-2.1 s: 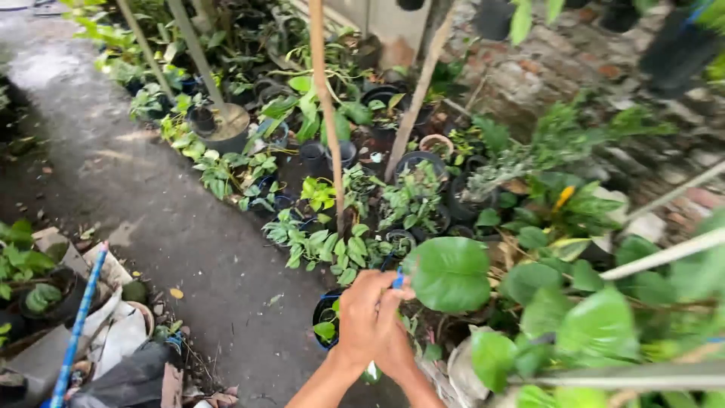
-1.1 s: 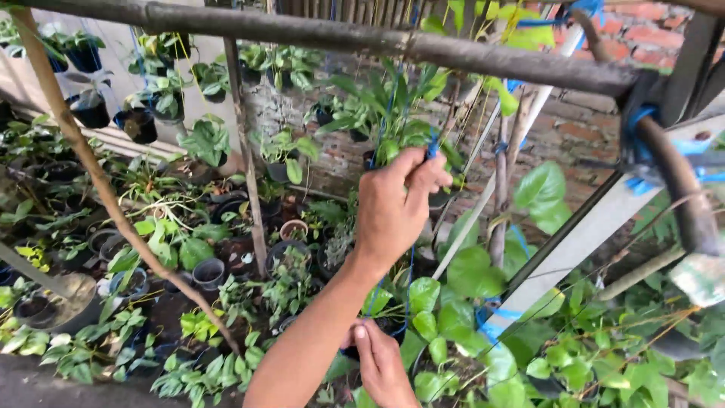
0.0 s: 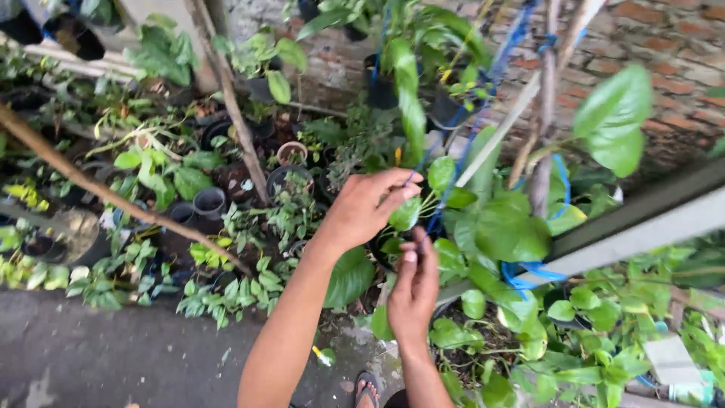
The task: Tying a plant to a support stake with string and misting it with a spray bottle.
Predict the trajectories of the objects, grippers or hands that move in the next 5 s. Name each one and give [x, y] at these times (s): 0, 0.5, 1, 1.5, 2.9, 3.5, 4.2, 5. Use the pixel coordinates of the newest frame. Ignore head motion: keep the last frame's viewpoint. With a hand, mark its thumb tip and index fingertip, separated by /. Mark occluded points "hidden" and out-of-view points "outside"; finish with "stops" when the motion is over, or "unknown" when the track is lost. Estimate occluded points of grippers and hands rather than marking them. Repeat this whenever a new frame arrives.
black hanging pot with broad-leaved pothos and blue string: [410, 238] [412, 222] hidden hidden hidden hidden hidden hidden
black hanging pot with lobed-leaf plant and blue string: hidden [296, 307] [296, 307] [298, 310] [256, 377] [247, 384] [243, 386] [239, 388]
green spray bottle with yellow and white trigger: [324, 357] [324, 357] [324, 357] [324, 357] [324, 357] [324, 357] [308, 364] [279, 404]
left hand: [417, 191]/[422, 178] [246, 289]/[243, 314] [268, 340]/[270, 341] [270, 330]/[267, 330] [260, 337]/[261, 335] [242, 355]/[243, 353] [239, 350]/[234, 367] [238, 349]/[233, 367]
right hand: [410, 256]/[419, 231] [327, 306]/[328, 301] [286, 286]/[288, 288] [296, 253]/[289, 254] [239, 342]/[248, 345] [285, 334]/[284, 334] [318, 369]/[304, 347] [277, 389]/[273, 386]

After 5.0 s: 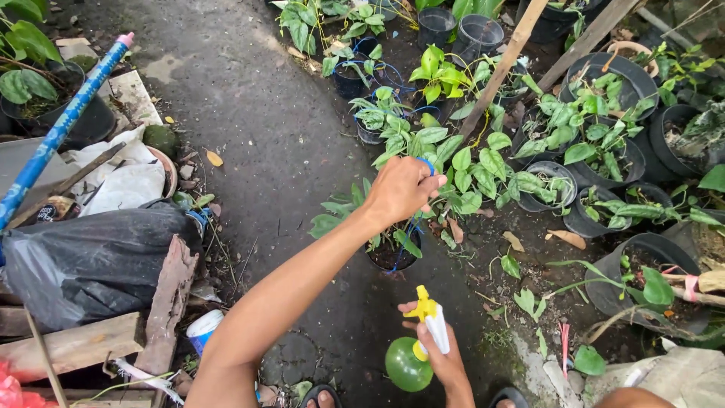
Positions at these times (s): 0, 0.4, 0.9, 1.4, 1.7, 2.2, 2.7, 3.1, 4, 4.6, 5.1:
black hanging pot with lobed-leaf plant and blue string: [392, 244] [392, 253] [386, 251] [385, 252] [384, 251] [384, 250] [384, 249] [384, 251] [385, 249] [388, 254] [379, 255]
green spray bottle with yellow and white trigger: [415, 351] [428, 354] [405, 358] [399, 361] [401, 349] [407, 351] [399, 351] [411, 351] [548, 228] [550, 241] [551, 258]
left hand: [444, 181]/[414, 199] [443, 191]/[417, 205] [436, 204]/[416, 215] [433, 199]/[426, 207] [435, 196]/[423, 208] [437, 196]/[425, 206] [436, 194]/[424, 205] [432, 191]/[419, 201] [451, 292]/[455, 288] [450, 198]/[445, 213] [451, 229]/[452, 229]
right hand: [419, 321]/[405, 307] [425, 315]/[417, 325] [394, 319]/[391, 332] [388, 317]/[386, 335] [388, 316]/[390, 317] [402, 312]/[406, 324] [395, 320]/[390, 325] [419, 320]/[405, 322] [475, 177]/[510, 197] [496, 196]/[495, 212] [499, 222]/[504, 232]

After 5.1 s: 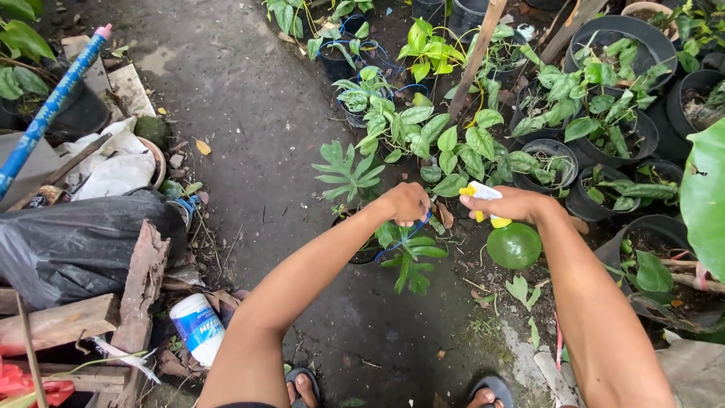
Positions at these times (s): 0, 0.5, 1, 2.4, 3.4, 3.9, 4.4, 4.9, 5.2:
green spray bottle with yellow and white trigger: [507, 236] [504, 240] [499, 243] [509, 310] [524, 280] [517, 275] [510, 275] [509, 267] [522, 268]
left hand: [424, 209]/[428, 210] [431, 240]/[444, 229] [414, 331]/[440, 306] [415, 244]/[419, 229] [414, 239]/[420, 232] [407, 237]/[420, 224] [413, 234]/[423, 224] stops
right hand: [462, 199]/[474, 211] [458, 211]/[472, 221] [451, 217]/[473, 201] [486, 225]/[472, 258] [477, 213]/[489, 257] [479, 208]/[483, 252] [474, 209]/[472, 255] [476, 204]/[474, 248] [477, 211]/[492, 251]

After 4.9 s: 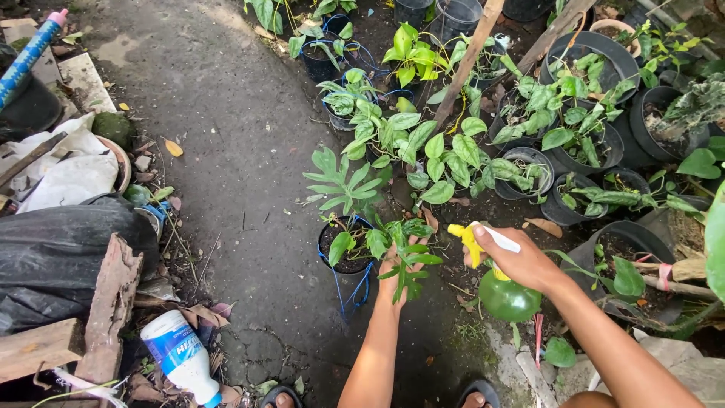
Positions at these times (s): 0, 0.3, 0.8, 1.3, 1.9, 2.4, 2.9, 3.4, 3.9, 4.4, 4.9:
green spray bottle with yellow and white trigger: [505, 284] [516, 284] [479, 279] [480, 300] [480, 303] [476, 298] [469, 295] [483, 300] [453, 266] [436, 255] [448, 290]
left hand: [395, 245]/[407, 236] [396, 249]/[408, 238] [403, 278]/[399, 266] [368, 247]/[357, 245] [374, 241]/[372, 228] [371, 235]/[373, 235] [373, 241]/[370, 226] [363, 230]/[364, 223] [315, 160]/[306, 174] [326, 161]/[323, 158] [331, 148]/[334, 161]
right hand: [473, 221]/[468, 264] [472, 227]/[485, 266] [459, 232]/[443, 241] [428, 248]/[439, 281] [424, 255]/[437, 285] [424, 256]/[428, 284] [440, 242]/[432, 274] [438, 246]/[441, 280] [416, 220]/[424, 246] [405, 231]/[415, 237] [404, 248]/[414, 264]

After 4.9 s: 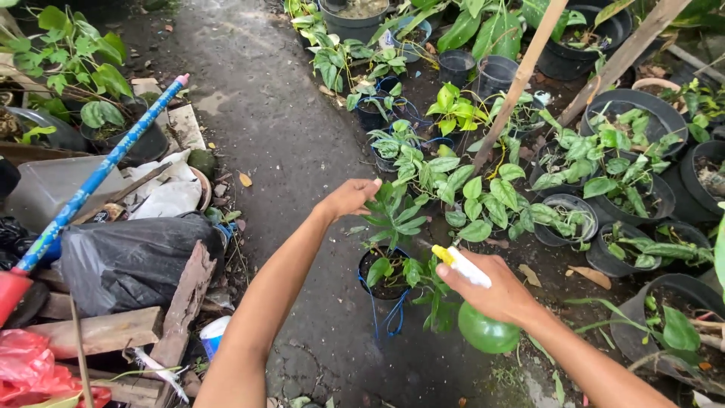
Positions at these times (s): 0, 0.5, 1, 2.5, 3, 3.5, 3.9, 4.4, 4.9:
green spray bottle with yellow and white trigger: [483, 312] [474, 300] [487, 303] [466, 299] [474, 283] [479, 294] [475, 284] [478, 288] [490, 295]
left hand: [381, 183]/[383, 195] [369, 161]/[378, 188] [373, 164]/[379, 187] [380, 205]/[378, 202] [387, 186]/[368, 185] [400, 217]/[391, 202] [389, 218]/[405, 206] [407, 209]/[410, 210] [408, 221]/[412, 204]
right hand: [442, 269]/[451, 286] [441, 254]/[451, 273] [457, 255]/[463, 274] [432, 252]/[440, 275] [447, 234]/[453, 259] [445, 243]/[447, 266] [448, 238]/[453, 257] [449, 234]/[452, 260] [452, 246]/[461, 273]

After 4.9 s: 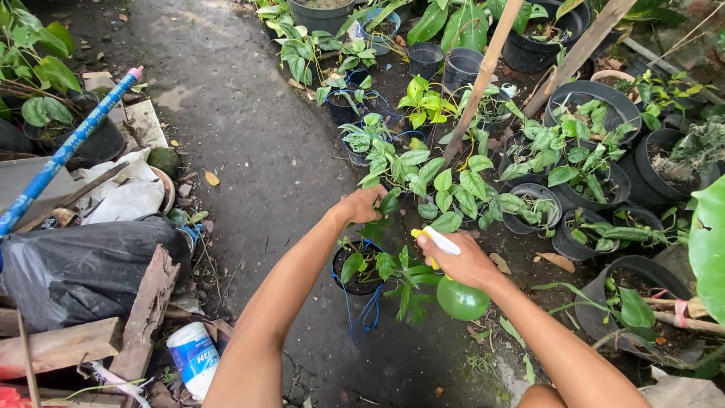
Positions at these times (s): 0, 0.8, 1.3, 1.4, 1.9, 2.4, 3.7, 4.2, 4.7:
green spray bottle with yellow and white trigger: [458, 286] [451, 285] [448, 283] [447, 283] [452, 284] [457, 287] [511, 332] [447, 309] [364, 335]
left hand: [380, 215]/[383, 197] [384, 180]/[384, 202] [380, 223]/[389, 201] [375, 216]/[390, 200] [370, 210]/[386, 202] [385, 215]/[379, 206] [403, 241]/[406, 236] [359, 270]/[349, 263] [334, 262]/[344, 254]
right hand: [420, 239]/[430, 265] [411, 243]/[425, 264] [409, 246]/[425, 261] [409, 248]/[427, 263] [411, 245]/[427, 265] [414, 244]/[428, 266] [446, 306]/[466, 325] [418, 293]/[420, 273] [377, 291]/[365, 286]

